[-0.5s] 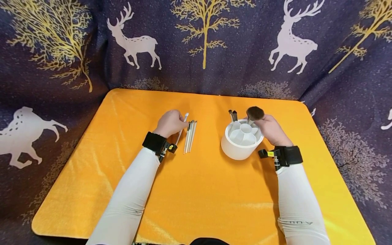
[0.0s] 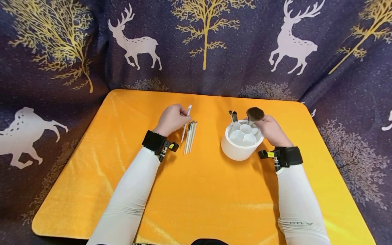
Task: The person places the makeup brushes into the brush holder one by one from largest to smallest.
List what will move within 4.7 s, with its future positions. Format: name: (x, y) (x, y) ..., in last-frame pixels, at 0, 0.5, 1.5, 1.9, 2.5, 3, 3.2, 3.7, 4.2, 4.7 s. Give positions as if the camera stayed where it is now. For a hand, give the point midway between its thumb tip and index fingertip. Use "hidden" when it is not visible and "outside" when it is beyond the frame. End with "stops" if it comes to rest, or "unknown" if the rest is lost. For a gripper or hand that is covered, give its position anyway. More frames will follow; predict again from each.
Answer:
white makeup brush with pale tip: (186, 122) (191, 113) (203, 105) (210, 105) (219, 106) (225, 109) (227, 111) (231, 117) hidden hidden
left hand: (187, 116) (190, 110) (200, 100) (208, 100) (217, 101) (224, 105) (225, 107) (231, 115) (225, 112) (206, 108)

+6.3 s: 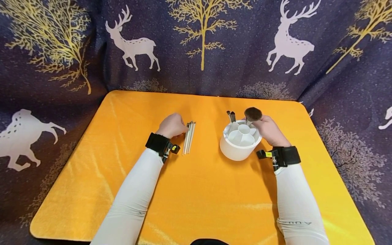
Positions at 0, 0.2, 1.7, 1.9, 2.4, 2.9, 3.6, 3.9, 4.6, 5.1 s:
thin makeup brush with small black tip: (186, 139) (186, 139) (182, 137) (183, 135) (184, 131) (187, 127) (193, 117) (196, 115) (201, 112) (206, 110)
left hand: (183, 132) (183, 133) (184, 132) (184, 131) (184, 127) (189, 120) (193, 112) (194, 110) (200, 106) (205, 104)

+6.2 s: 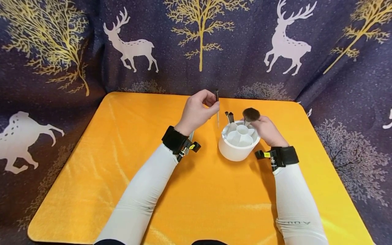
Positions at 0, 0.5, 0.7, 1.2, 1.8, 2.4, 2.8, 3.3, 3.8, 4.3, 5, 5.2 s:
thin makeup brush with small black tip: (218, 109) (223, 110) (224, 112) (228, 125) (224, 131) stops
left hand: (217, 103) (223, 104) (224, 106) (230, 114) (216, 105) (197, 107) (192, 108) (188, 112) (187, 118) (187, 130) (186, 135) (185, 135)

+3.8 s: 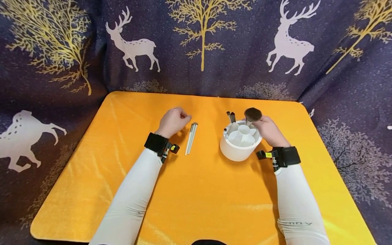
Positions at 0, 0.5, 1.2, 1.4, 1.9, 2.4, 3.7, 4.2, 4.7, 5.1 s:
slim white makeup brush with brown tip: (189, 139) (189, 139) (189, 139) (189, 139) (188, 139) (188, 139) (186, 133) (189, 125) (192, 120) (197, 116)
left hand: (188, 118) (188, 129) (188, 135) (187, 134) (186, 134) (187, 134) (187, 129) (189, 121) (191, 116) (196, 112)

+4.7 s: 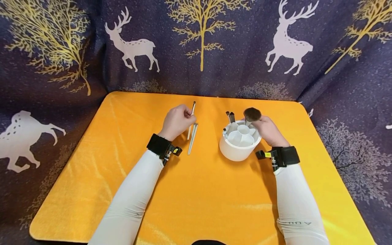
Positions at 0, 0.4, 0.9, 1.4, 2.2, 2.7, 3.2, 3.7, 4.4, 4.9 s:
slim white makeup brush with brown tip: (191, 120) (196, 116) (201, 114) (208, 112) (218, 110) (223, 110) (229, 113) (231, 120) (226, 129) (226, 129)
left hand: (190, 116) (195, 112) (200, 109) (206, 107) (217, 105) (223, 107) (229, 110) (232, 114) (220, 105) (208, 106)

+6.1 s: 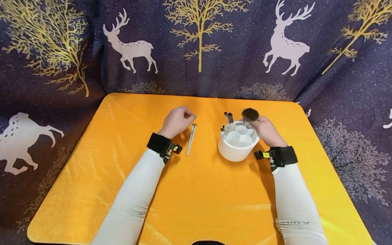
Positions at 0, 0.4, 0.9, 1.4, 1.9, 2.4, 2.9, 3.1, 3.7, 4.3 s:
white makeup brush with gray-beige tip: (190, 140) (190, 140) (190, 140) (190, 140) (189, 138) (188, 138) (187, 136) (187, 135) (188, 131) (190, 124)
left hand: (193, 117) (191, 126) (188, 134) (188, 136) (190, 135) (190, 135) (189, 133) (189, 133) (190, 129) (190, 121)

